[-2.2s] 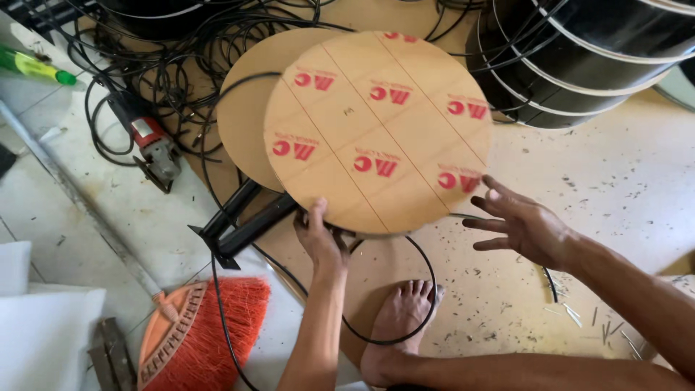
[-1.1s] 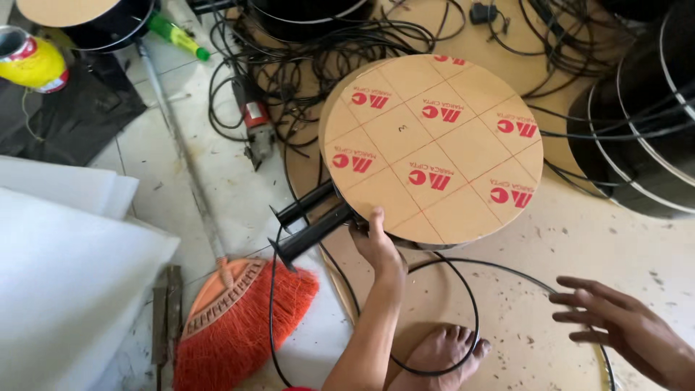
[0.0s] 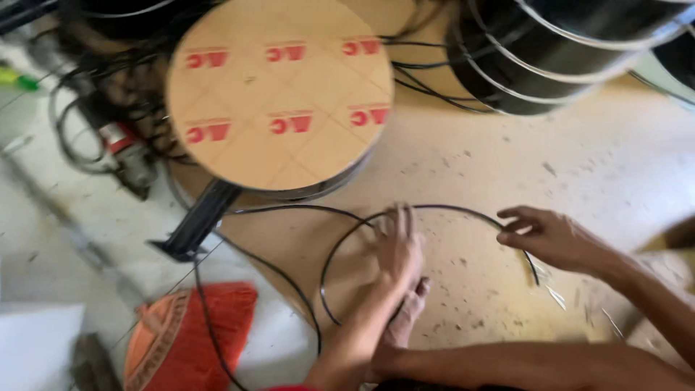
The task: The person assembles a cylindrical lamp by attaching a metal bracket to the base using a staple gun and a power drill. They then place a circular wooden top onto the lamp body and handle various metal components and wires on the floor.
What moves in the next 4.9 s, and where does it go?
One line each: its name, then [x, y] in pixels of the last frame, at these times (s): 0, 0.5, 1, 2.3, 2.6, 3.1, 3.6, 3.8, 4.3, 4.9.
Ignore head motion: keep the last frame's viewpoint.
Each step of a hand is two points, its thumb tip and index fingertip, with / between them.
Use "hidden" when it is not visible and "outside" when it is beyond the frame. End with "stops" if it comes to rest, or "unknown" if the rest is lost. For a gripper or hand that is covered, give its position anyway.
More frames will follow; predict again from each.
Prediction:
round black lamp with plain tan top: [603, 16] hidden hidden outside outside outside outside outside outside outside
left hand: [417, 234]/[406, 207] [297, 257]/[297, 256] [417, 294]/[421, 285] [604, 87]/[588, 96] [579, 135]/[570, 124] [618, 227]/[688, 159] [623, 219]/outside [641, 226]/outside [683, 196]/outside outside
right hand: [500, 239]/[498, 220] [576, 248]/[584, 227] [553, 243]/[562, 220] outside outside outside outside outside [656, 338]/outside outside

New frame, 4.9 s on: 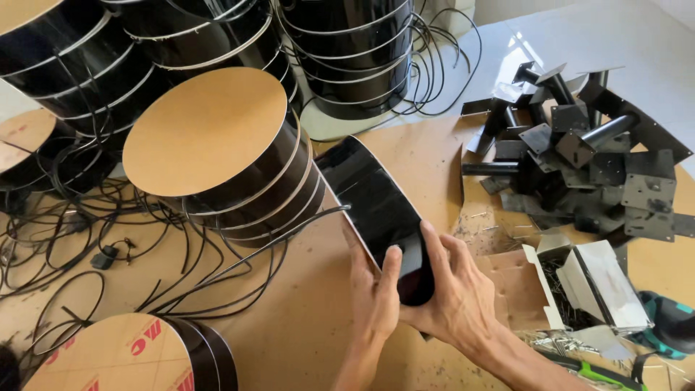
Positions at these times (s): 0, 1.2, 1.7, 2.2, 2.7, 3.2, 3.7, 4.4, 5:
round lamp with red-printed top and bracket: [114, 367] outside outside outside outside outside outside outside hidden
round black lamp with plain tan top: [375, 217] [442, 240] [484, 229] [473, 235] [461, 233] [465, 238] [444, 231] [457, 213] [444, 209]
left hand: [398, 249]/[346, 214] [233, 375]/[225, 345] [226, 346]/[213, 335] [246, 308]/[226, 280] [255, 236]/[263, 230] [238, 293]/[237, 266] [412, 314]/[399, 281] [455, 215]/[419, 178] [420, 215]/[407, 193]
right hand: [395, 299]/[428, 224] [466, 281]/[494, 234] [509, 272]/[557, 229] [504, 277]/[547, 231] [492, 284]/[533, 235] [487, 282]/[526, 234] [438, 291]/[499, 215] [461, 269]/[497, 216] [643, 338]/[584, 356]

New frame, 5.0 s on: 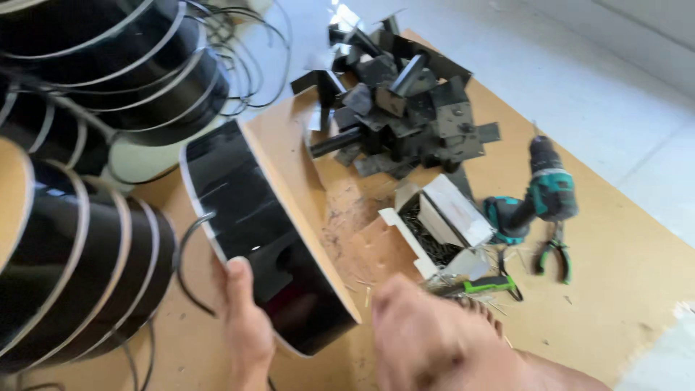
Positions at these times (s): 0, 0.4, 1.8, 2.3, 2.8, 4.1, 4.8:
round black lamp with plain tan top: [266, 239] [261, 237] hidden hidden hidden [252, 228] [213, 288]
black metal tube bracket with end plates: [335, 143] [335, 143] [327, 142] [306, 135] [289, 100] [422, 154] [407, 189]
left hand: [233, 266]/[219, 238] [233, 261]/[227, 224] unknown
right hand: [425, 379]/[405, 389] [506, 269]/[518, 261] [350, 138]/[354, 146] [313, 127]/[342, 125] [309, 154]/[337, 94] [446, 217]/[520, 147] [443, 232]/[501, 165]

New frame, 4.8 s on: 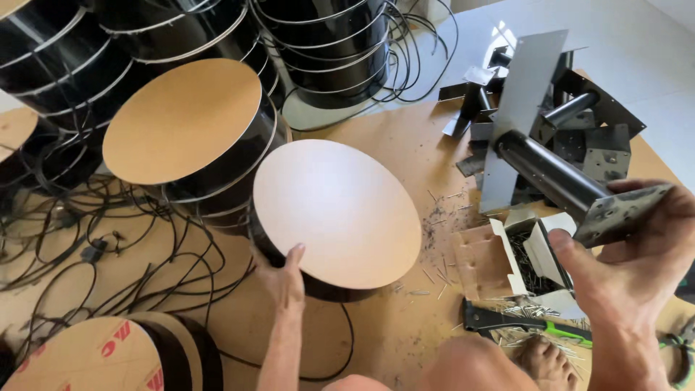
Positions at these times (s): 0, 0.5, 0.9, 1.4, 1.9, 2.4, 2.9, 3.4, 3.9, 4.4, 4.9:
round black lamp with plain tan top: [335, 219] [374, 206] stops
black metal tube bracket with end plates: [552, 176] [473, 197] [418, 197] [372, 231] [392, 227] [407, 218] [417, 218] [417, 227] [401, 210] [407, 236] [412, 222]
left hand: [304, 243]/[252, 241] [341, 240]/[326, 244] [339, 254]/[328, 253] [353, 183]/[368, 179] [374, 193]/[384, 175] [397, 190]/[401, 173] [409, 194]/[415, 186] [420, 211]/[414, 197] [409, 208]/[396, 198] [394, 216]/[402, 196] [402, 216]/[409, 203]
right hand: [562, 230]/[645, 192] [496, 258]/[554, 206] [423, 261]/[473, 217] [402, 278]/[412, 238] [380, 197]/[378, 187] [395, 191]/[397, 181] [399, 192]/[406, 189] [406, 203]/[408, 201] [416, 225]/[426, 237] [411, 208]/[401, 197] [403, 212]/[404, 211]

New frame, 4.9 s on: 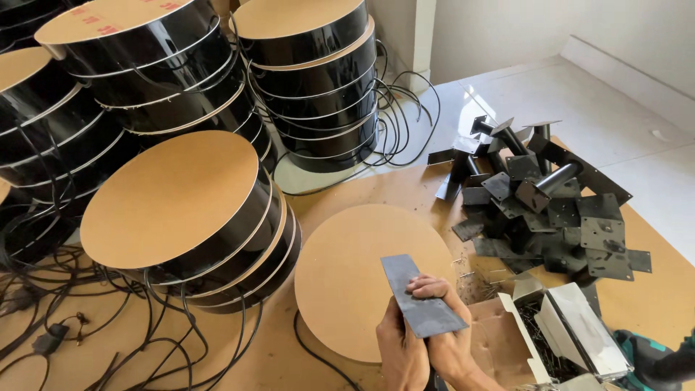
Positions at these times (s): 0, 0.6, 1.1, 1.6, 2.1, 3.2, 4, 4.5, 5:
round black lamp with plain tan top: [376, 282] [376, 282] [376, 282] [376, 282] [376, 282] [376, 282] [376, 282] [376, 282] [379, 268]
black metal tube bracket with end plates: [425, 313] [420, 315] [424, 314] [420, 315] [407, 340] [486, 279] [486, 292] [504, 297] [514, 291]
left hand: [412, 305]/[417, 288] [406, 303]/[420, 291] [409, 304]/[423, 304] [412, 311]/[423, 304] [374, 297]/[401, 300] [340, 337]/[331, 357] [298, 339]/[291, 335] [292, 328]/[289, 332] [319, 281]/[309, 286]
right hand: [414, 303]/[415, 302] [414, 311]/[409, 300] [414, 312]/[410, 304] [418, 313]/[409, 310] [429, 318]/[434, 298] [496, 295]/[483, 258] [498, 306]/[484, 270] [520, 313]/[504, 275] [527, 315]/[517, 265]

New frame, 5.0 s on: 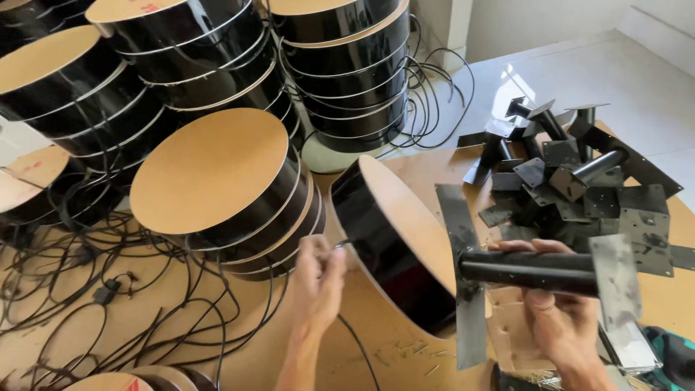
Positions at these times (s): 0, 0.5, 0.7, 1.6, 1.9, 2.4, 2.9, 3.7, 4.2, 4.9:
round black lamp with plain tan top: [396, 244] [429, 248] [426, 245] [403, 280] [398, 278] [403, 282] [409, 277] stops
black metal tube bracket with end plates: [529, 272] [427, 217] [397, 205] [426, 214] [403, 209] [411, 228] [427, 240] [416, 237] stops
left hand: [338, 252]/[329, 257] [383, 247]/[365, 251] [382, 240]/[364, 249] [373, 230]/[364, 228] [380, 299]/[375, 285] [386, 315]/[368, 288] [378, 261]/[372, 237] [382, 260]/[361, 228] [389, 259]/[363, 226] [390, 261]/[363, 228]
right hand: [539, 295]/[535, 247] [439, 222]/[431, 212] [407, 224]/[414, 208] [391, 269]/[427, 231] [372, 279]/[417, 221] [383, 286]/[418, 226] [405, 257]/[407, 262] [413, 249]/[413, 250] [409, 248]/[408, 240] [409, 251]/[406, 241]

